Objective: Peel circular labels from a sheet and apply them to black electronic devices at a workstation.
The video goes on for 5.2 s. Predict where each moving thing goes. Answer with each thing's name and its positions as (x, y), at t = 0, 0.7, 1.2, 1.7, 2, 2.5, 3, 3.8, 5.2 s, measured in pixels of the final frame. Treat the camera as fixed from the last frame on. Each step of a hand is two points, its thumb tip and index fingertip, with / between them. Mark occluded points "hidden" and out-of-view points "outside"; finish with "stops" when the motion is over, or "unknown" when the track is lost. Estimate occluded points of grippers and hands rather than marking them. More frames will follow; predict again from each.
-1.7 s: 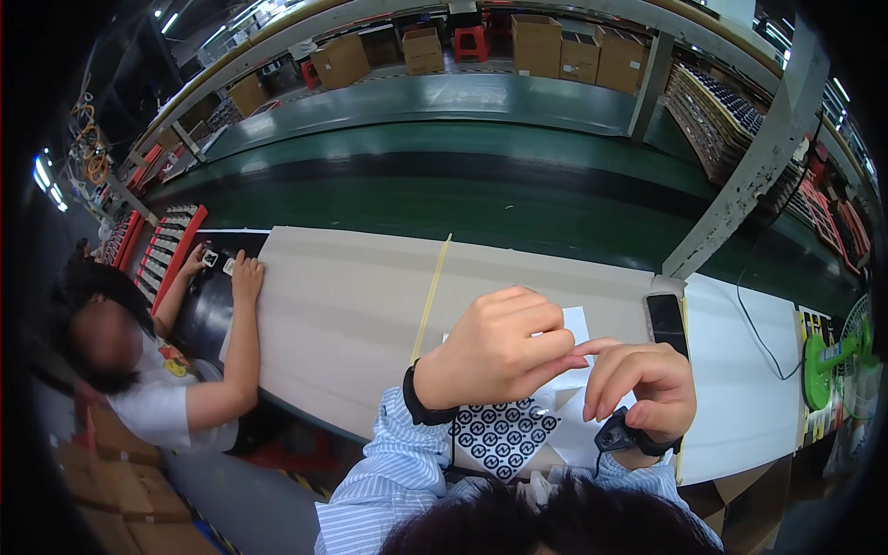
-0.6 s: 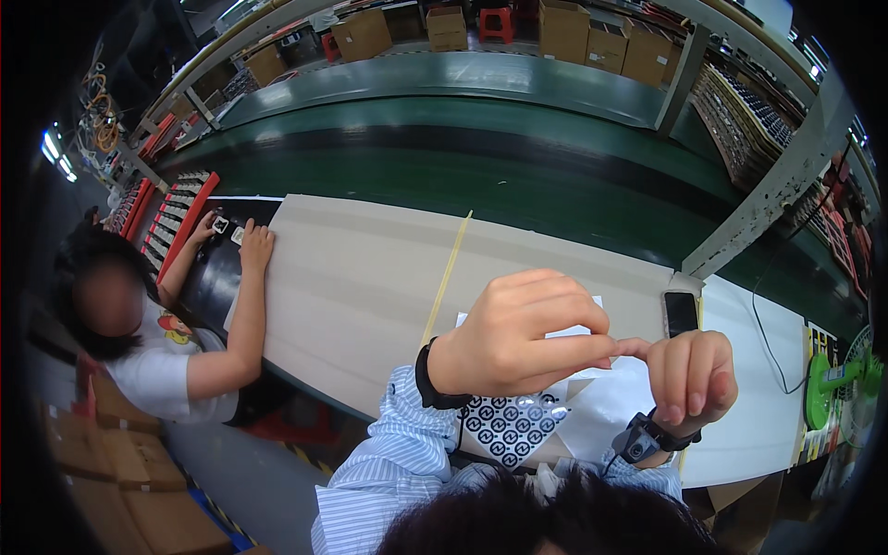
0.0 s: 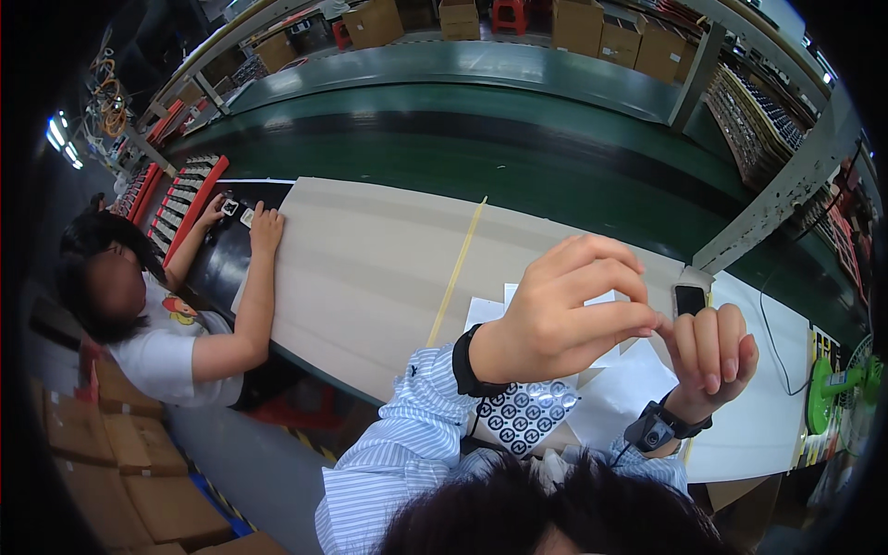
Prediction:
left hand: (641, 328)/(648, 312) (643, 333)/(649, 319) (627, 366)/(638, 332) (628, 382)/(636, 363) (616, 374)/(630, 360) (611, 366)/(624, 347) (603, 370)/(627, 354) (608, 369)/(584, 357) (634, 334)/(620, 319)
right hand: (756, 332)/(732, 376) (751, 345)/(723, 387) (727, 417)/(707, 422) (719, 445)/(703, 438) (718, 413)/(703, 423) (713, 395)/(697, 410) (694, 406)/(683, 421) (685, 417)/(678, 427) (696, 398)/(686, 416)

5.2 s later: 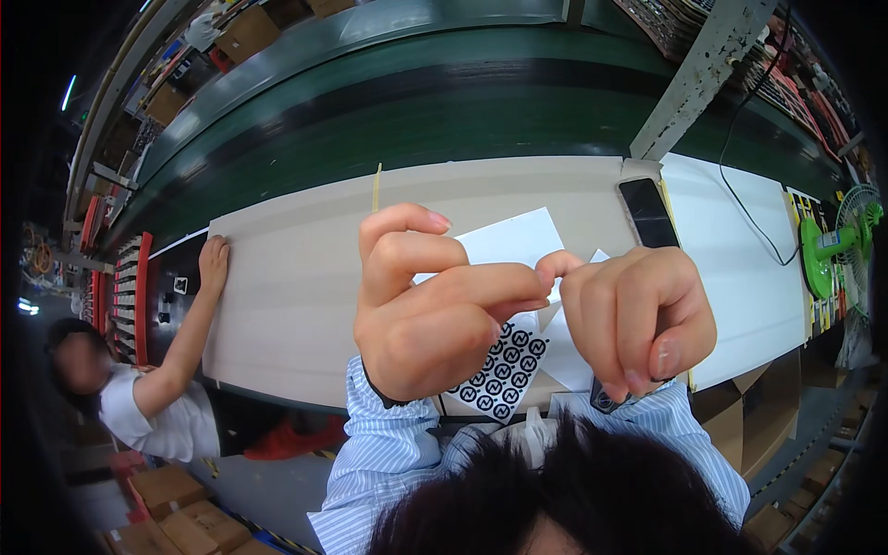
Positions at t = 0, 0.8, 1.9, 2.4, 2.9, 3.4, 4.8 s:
left hand: (548, 287)/(496, 294) (551, 259)/(536, 277) (545, 257)/(480, 301) (518, 278)/(476, 319) (467, 245)/(432, 296) (508, 235)/(465, 282) (468, 465)/(477, 448)
right hand: (652, 370)/(647, 387) (698, 315)/(696, 323) (672, 338)/(672, 341) (646, 372)/(639, 382) (556, 378)/(571, 387) (576, 366)/(584, 372) (643, 461)/(643, 464)

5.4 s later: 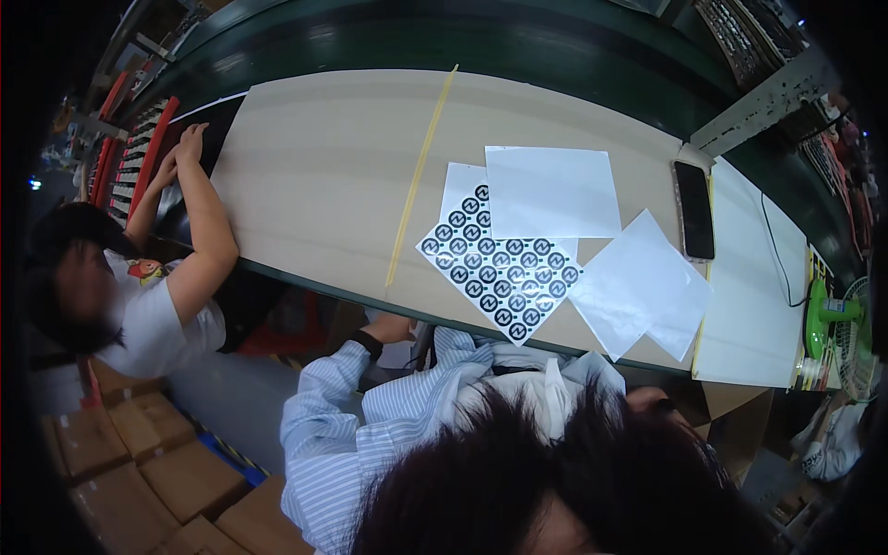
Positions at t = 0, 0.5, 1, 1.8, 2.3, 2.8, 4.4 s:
left hand: (424, 348)/(427, 333) (442, 335)/(446, 311) (425, 377)/(449, 344) outside unknown
right hand: (608, 422)/(603, 429) (620, 412)/(609, 410) (656, 429)/(641, 394) outside unknown

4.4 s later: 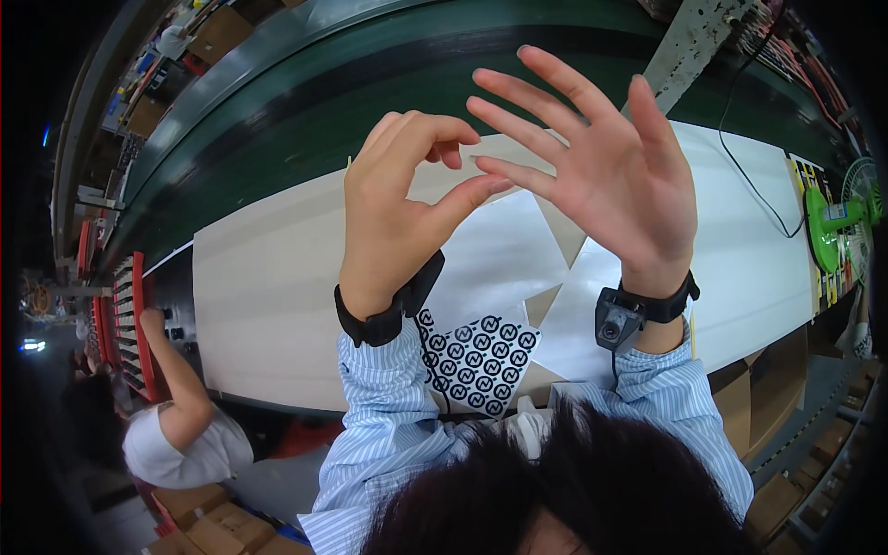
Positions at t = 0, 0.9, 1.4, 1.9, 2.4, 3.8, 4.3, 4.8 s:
left hand: (500, 183)/(475, 151) (498, 172)/(471, 170) (495, 162)/(485, 168) (520, 157)/(498, 168) (541, 182)/(484, 188) (544, 180)/(508, 195) (550, 192)/(479, 214) (550, 191)/(501, 205)
right hand: (647, 76)/(519, 58) (616, 121)/(515, 67) (573, 151)/(510, 78) (559, 158)/(508, 80) (676, 129)/(572, 74) (736, 131)/(569, 64) (758, 141)/(587, 60) (765, 203)/(626, 59)

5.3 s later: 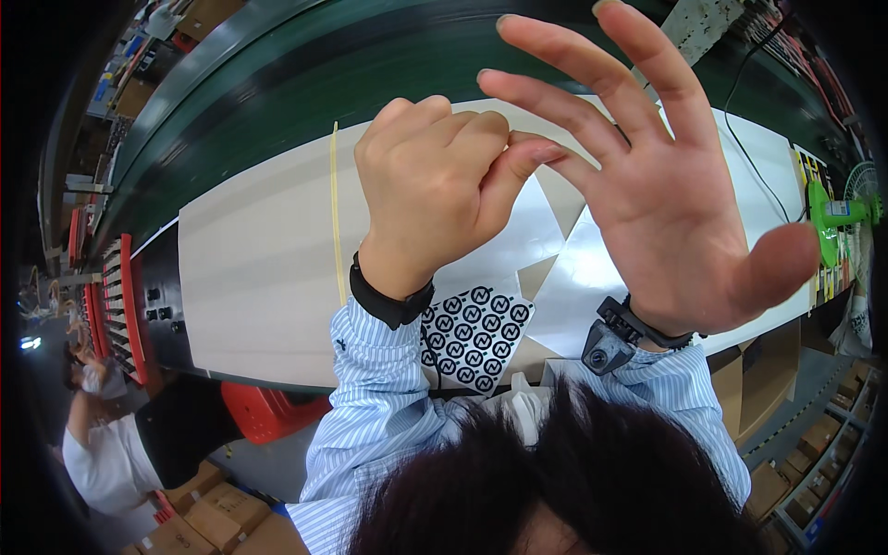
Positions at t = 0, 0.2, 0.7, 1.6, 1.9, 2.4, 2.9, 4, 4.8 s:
left hand: (544, 142)/(502, 153) (539, 147)/(495, 159) (550, 152)/(503, 157) (582, 226)/(479, 211) (588, 242)/(488, 226) (558, 177)/(505, 157) (436, 94)/(430, 90) (453, 99)/(438, 115) (470, 116)/(459, 123)
right hand: (791, 205)/(665, 21) (794, 212)/(673, 22) (739, 219)/(628, 36) (770, 227)/(699, 59) (759, 208)/(681, 65) (733, 137)/(632, 20) (512, 61)/(482, 29) (516, 59)/(482, 38) (506, 66)/(476, 46)

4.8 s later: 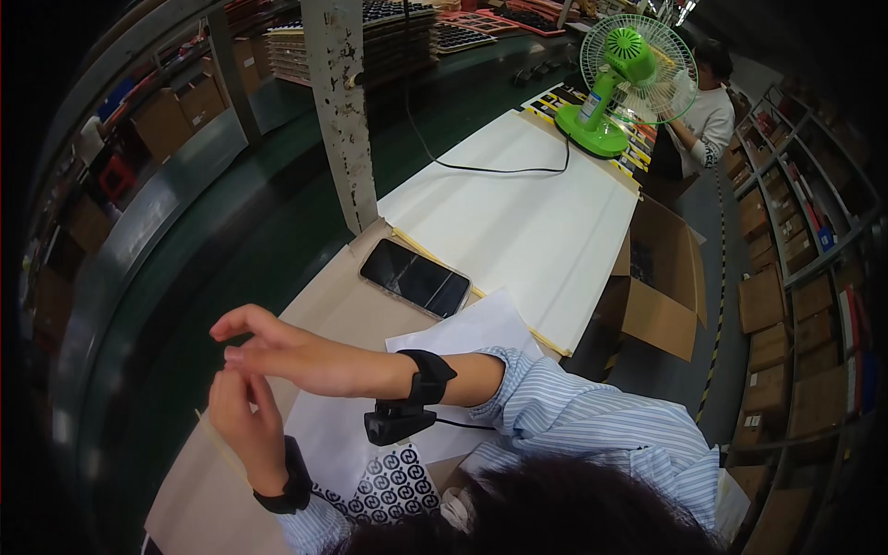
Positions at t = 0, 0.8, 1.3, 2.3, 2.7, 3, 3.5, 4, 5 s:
left hand: (256, 371)/(253, 382) (262, 372)/(261, 373) (264, 374)/(261, 385) (261, 379)/(260, 379) (260, 380)/(258, 383) (245, 380)/(247, 394) (255, 370)/(257, 391) (292, 370)/(288, 376) (285, 366)/(282, 375)
right hand: (231, 354)/(217, 334) (231, 365)/(216, 338) (233, 365)/(218, 339) (238, 377)/(222, 343) (240, 389)/(221, 347) (367, 120)/(367, 98) (461, 151)/(468, 138) (283, 323)/(287, 313) (252, 351)/(253, 324)

